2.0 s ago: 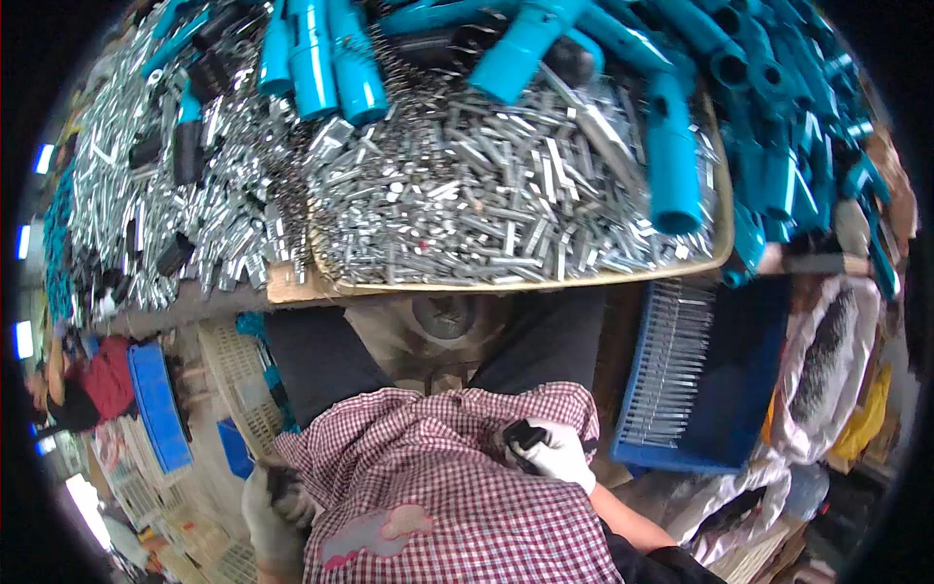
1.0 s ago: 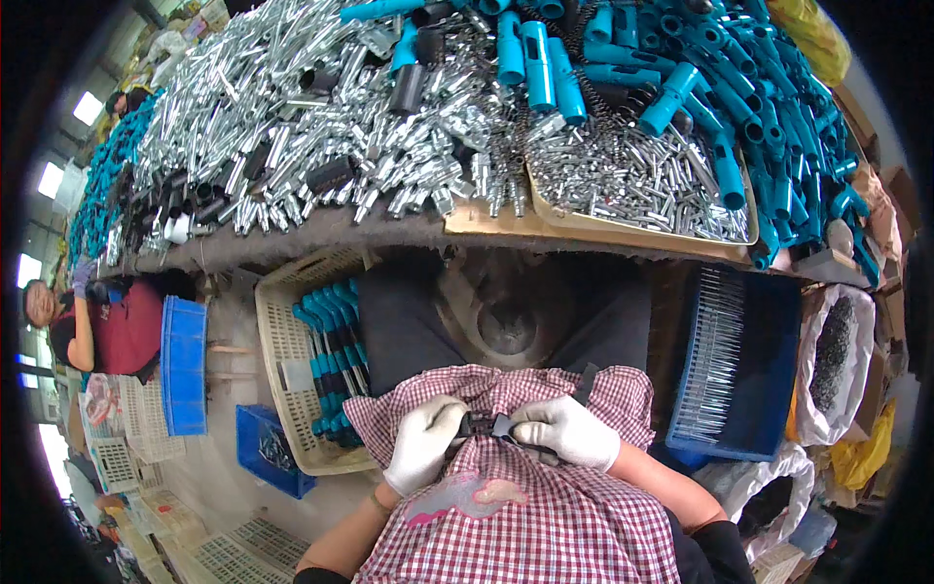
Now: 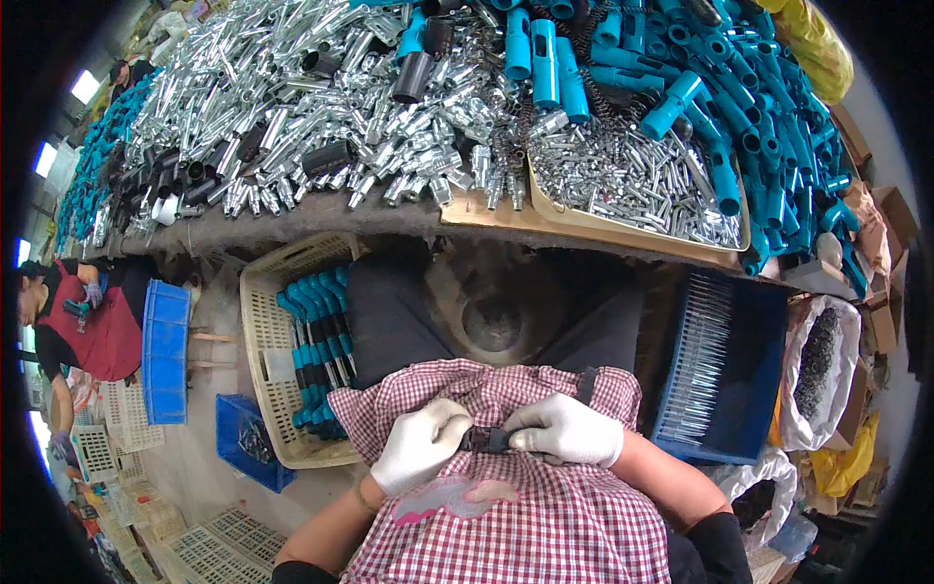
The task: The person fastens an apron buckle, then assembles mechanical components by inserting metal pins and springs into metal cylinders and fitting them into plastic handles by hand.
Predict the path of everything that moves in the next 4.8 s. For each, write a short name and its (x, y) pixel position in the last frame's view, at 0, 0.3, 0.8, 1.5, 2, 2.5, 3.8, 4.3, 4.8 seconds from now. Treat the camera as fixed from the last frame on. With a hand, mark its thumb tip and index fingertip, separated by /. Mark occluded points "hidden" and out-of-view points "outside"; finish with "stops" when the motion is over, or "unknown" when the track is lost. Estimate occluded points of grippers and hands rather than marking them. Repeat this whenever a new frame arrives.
slotted silver metal cylinder: hidden hidden hidden hidden hidden hidden (296, 92) (330, 76) (470, 356)
left hand: (468, 420)/(469, 416) (476, 422)/(477, 418) (506, 421)/(508, 420) (460, 448)/(471, 436) (274, 472)/(265, 466) (113, 407)/(120, 419) (305, 109)/(297, 91) (344, 102)/(328, 91) (469, 388)/(463, 350)
right hand: (513, 440)/(504, 440) (506, 438)/(499, 437) (574, 463)/(566, 454) (558, 445)/(553, 442) (548, 494)/(499, 451) unknown

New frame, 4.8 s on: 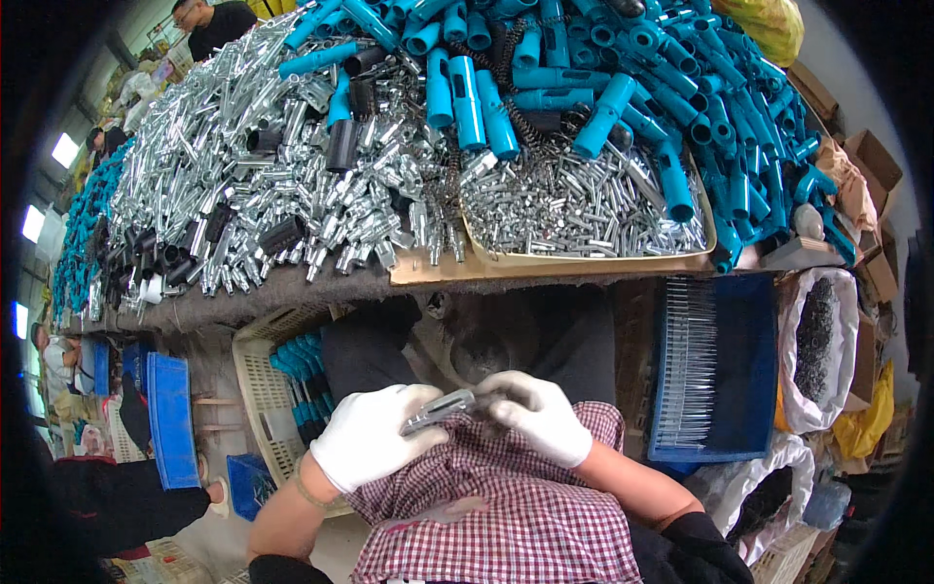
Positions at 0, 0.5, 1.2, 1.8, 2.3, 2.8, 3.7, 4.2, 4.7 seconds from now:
slotted silver metal cylinder: (438, 410) (445, 437) (510, 419) (494, 400) (459, 402) (368, 385) (390, 383) (412, 422) (433, 425)
long metal pin with thick end: hidden hidden hidden (669, 427) (685, 406) (433, 405) (436, 407) (522, 379) (513, 393)
dark wire coil spring: (485, 397) (498, 427) hidden hidden hidden (390, 322) (409, 339) (455, 399) (487, 405)
left hand: (440, 440)/(432, 405) (446, 458)/(444, 423) (500, 432)/(509, 408) (487, 416)/(484, 392) (458, 417)/(454, 394) (389, 416)/(360, 374) (391, 404)/(382, 378) (416, 440)/(402, 413) (431, 443)/(422, 417)
right hand: (492, 405)/(480, 392) (500, 434)/(484, 424) (612, 418)/(612, 401) (664, 438)/(666, 438) (677, 412)/(682, 403) (441, 411)/(426, 389) (445, 417)/(447, 399) (544, 378)/(544, 368) (512, 404)/(511, 390)

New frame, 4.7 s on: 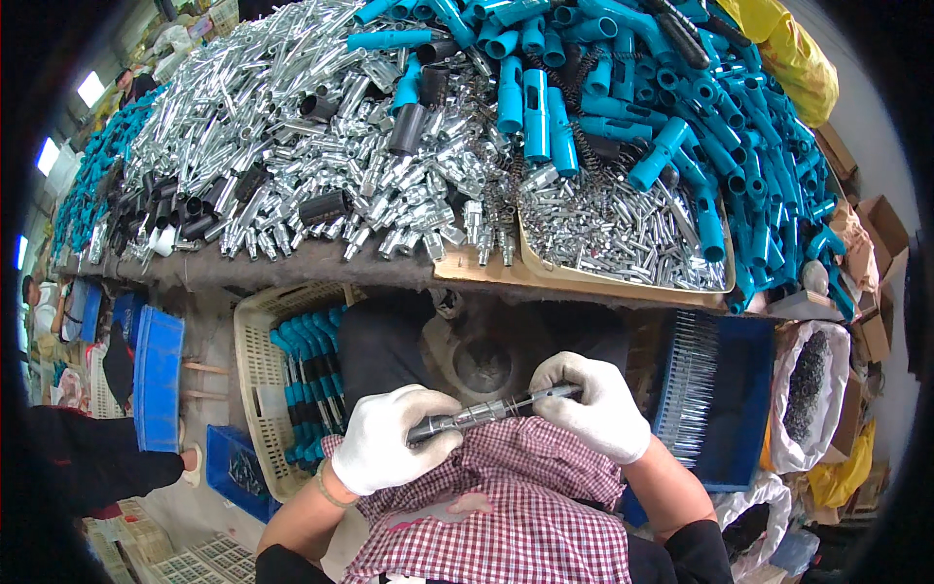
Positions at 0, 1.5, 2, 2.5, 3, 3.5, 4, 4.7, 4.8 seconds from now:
long metal pin with thick end: (543, 396) (521, 406) (514, 402) (507, 398) (504, 394) (503, 390) (507, 390) stops
left hand: (454, 436)/(450, 410) (471, 445)/(470, 417) (462, 440)/(466, 418) (458, 435)/(456, 409) stops
right hand: (542, 406)/(540, 392) (543, 399)/(501, 383) (532, 389)/(505, 382) (517, 389)/(499, 380) (521, 379)/(495, 376) (519, 377)/(494, 370) (522, 377)/(495, 372) (523, 379)/(496, 371) (521, 385)/(495, 375)

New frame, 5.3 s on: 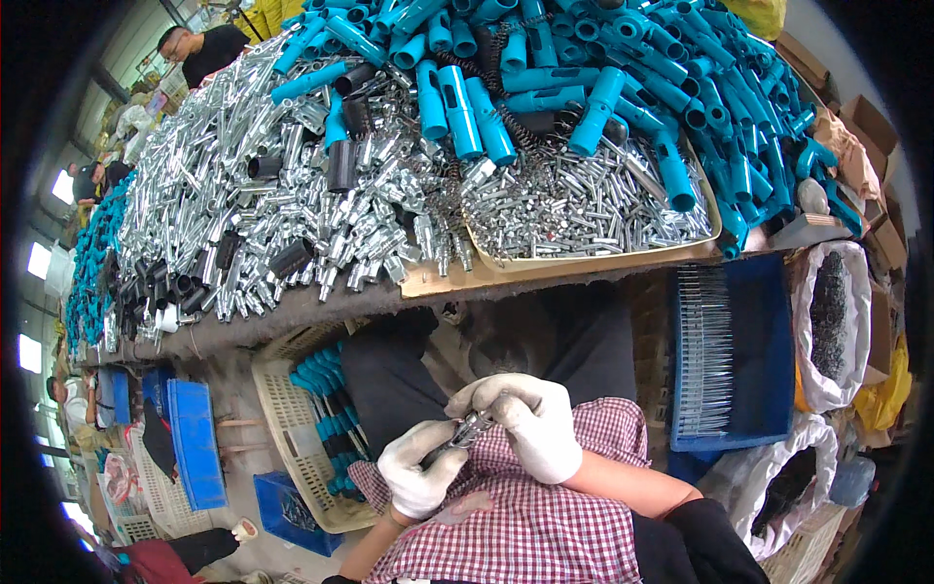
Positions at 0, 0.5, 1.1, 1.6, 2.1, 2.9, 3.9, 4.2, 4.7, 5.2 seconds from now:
slotted silver metal cylinder: (460, 435) (468, 405) (454, 438) (425, 434) (424, 431) (419, 430) (429, 443) (417, 433) (418, 412) (452, 305)
long metal pin with thick end: (486, 416) (488, 377) (516, 358) (514, 357) (515, 365) (497, 370) (512, 395) (517, 404) (522, 384) (531, 384)
dark wire coil spring: hidden hidden (475, 407) (442, 406) (442, 401) (434, 399) (460, 413) hidden hidden hidden
left hand: (461, 453)/(451, 433) (453, 416)/(471, 418) (442, 444)/(457, 456) (412, 443)/(433, 454) (413, 439)/(433, 450) (406, 436)/(424, 450) (423, 458)/(428, 437) (438, 450)/(415, 420) (432, 430)/(415, 402) (461, 330)/(456, 291)
right hand: (496, 402)/(475, 413) (506, 350)/(477, 356) (574, 302)/(546, 301) (568, 304)/(530, 294) (562, 313)/(529, 302) (539, 319)/(524, 318) (506, 355)/(483, 354) (510, 348)/(490, 352) (504, 364)/(494, 367) (528, 342)/(514, 348)

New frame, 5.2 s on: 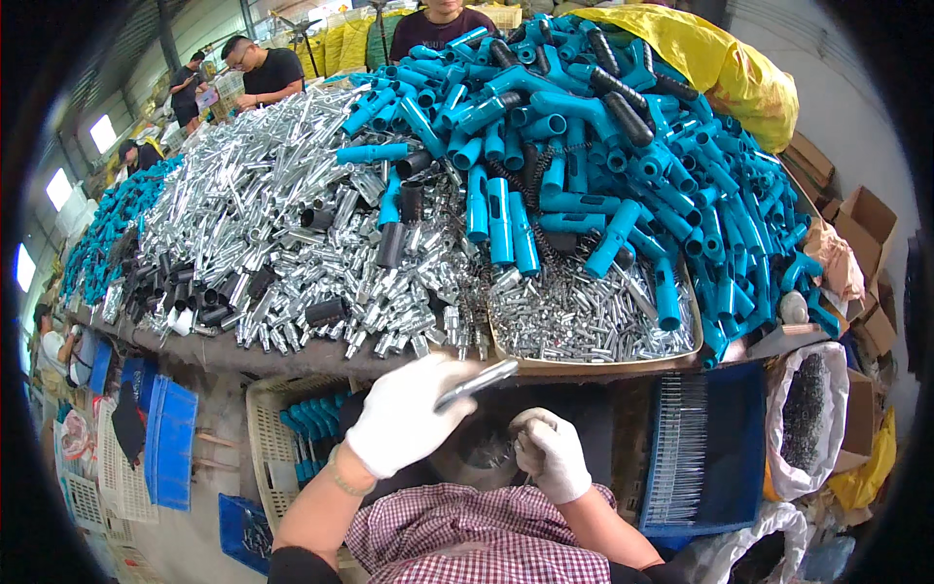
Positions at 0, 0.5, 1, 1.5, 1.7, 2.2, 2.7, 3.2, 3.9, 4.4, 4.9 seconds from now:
slotted silver metal cylinder: (473, 384) (517, 348) (557, 312) stops
slotted silver metal cylinder: hidden hidden hidden hidden hidden hidden hidden hidden (429, 457) (409, 453) (450, 461)
long metal pin with thick end: (522, 460) (551, 458) (557, 451) (494, 453) (455, 456) (383, 402) (437, 394) (458, 399) (483, 479) (499, 465) (500, 469)
dark wire coil spring: hidden hidden hidden hidden hidden hidden hidden hidden hidden (482, 454) (471, 435)
left hand: (474, 406)/(476, 373) (564, 327)/(576, 304) (512, 318)/(517, 299) (256, 321)/(251, 313) (277, 320)/(270, 308) (358, 392)/(355, 376) (345, 215)/(344, 202) (302, 183)/(304, 189) (457, 488)/(447, 452) (372, 447)/(357, 408) (435, 475)/(433, 444)
right hand: (525, 424)/(512, 428) (567, 404)/(550, 408) (582, 394)/(562, 401) (501, 388)/(485, 405) (453, 396)/(444, 410) (387, 397)/(375, 398) (432, 416)/(427, 420) (456, 423)/(452, 420) (456, 486)/(451, 460) (509, 432)/(502, 443) (504, 435)/(486, 437)

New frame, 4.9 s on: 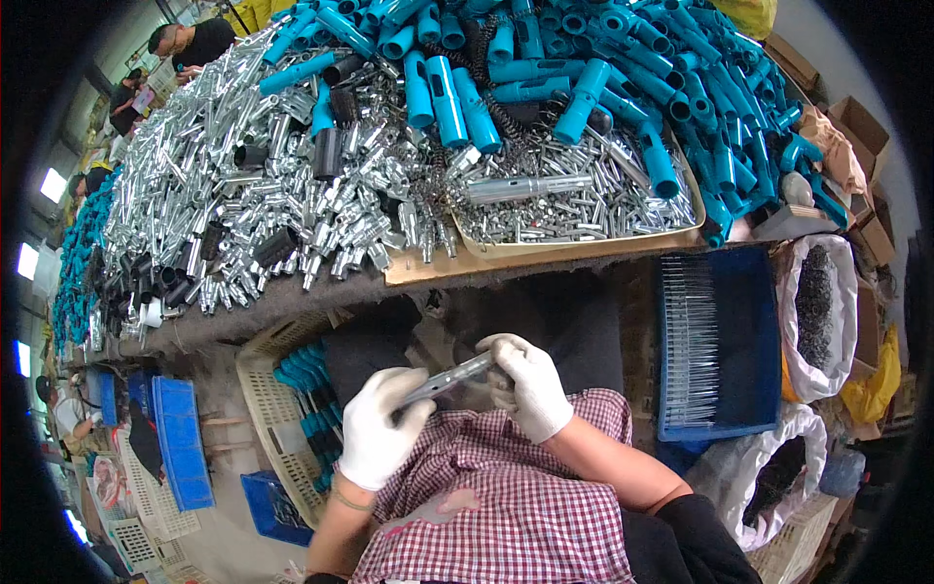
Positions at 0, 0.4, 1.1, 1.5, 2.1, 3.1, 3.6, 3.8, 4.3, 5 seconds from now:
slotted silver metal cylinder: (442, 381) (427, 368) (397, 345) (406, 356) (407, 411) (435, 427) (436, 436) (446, 436) (450, 424) (429, 399)
long metal pin with thick end: (499, 383) (509, 380) (447, 386) (442, 387) (514, 356) (493, 398) (492, 404) (497, 405) (486, 400) (465, 371)
dark wire coil spring: (462, 348) (449, 331) (412, 301) (420, 308) (452, 387) (480, 403) hidden hidden hidden hidden
left hand: (427, 400)/(420, 365) (445, 394)/(431, 359) (408, 366)/(393, 331) (412, 383)/(399, 349) (408, 423)/(400, 400) (435, 447)/(430, 412) (442, 454)/(438, 422) (451, 453)/(448, 423) (455, 441)/(447, 417) (430, 416)/(421, 390)
right hand: (497, 342)/(479, 347) (539, 317)/(514, 310) (472, 388)/(451, 376) (454, 392)/(456, 383) (539, 354)/(540, 338) (481, 414)/(492, 390) (481, 418)/(489, 393) (485, 416)/(492, 393) (499, 388)/(461, 383) (569, 143)/(563, 132)

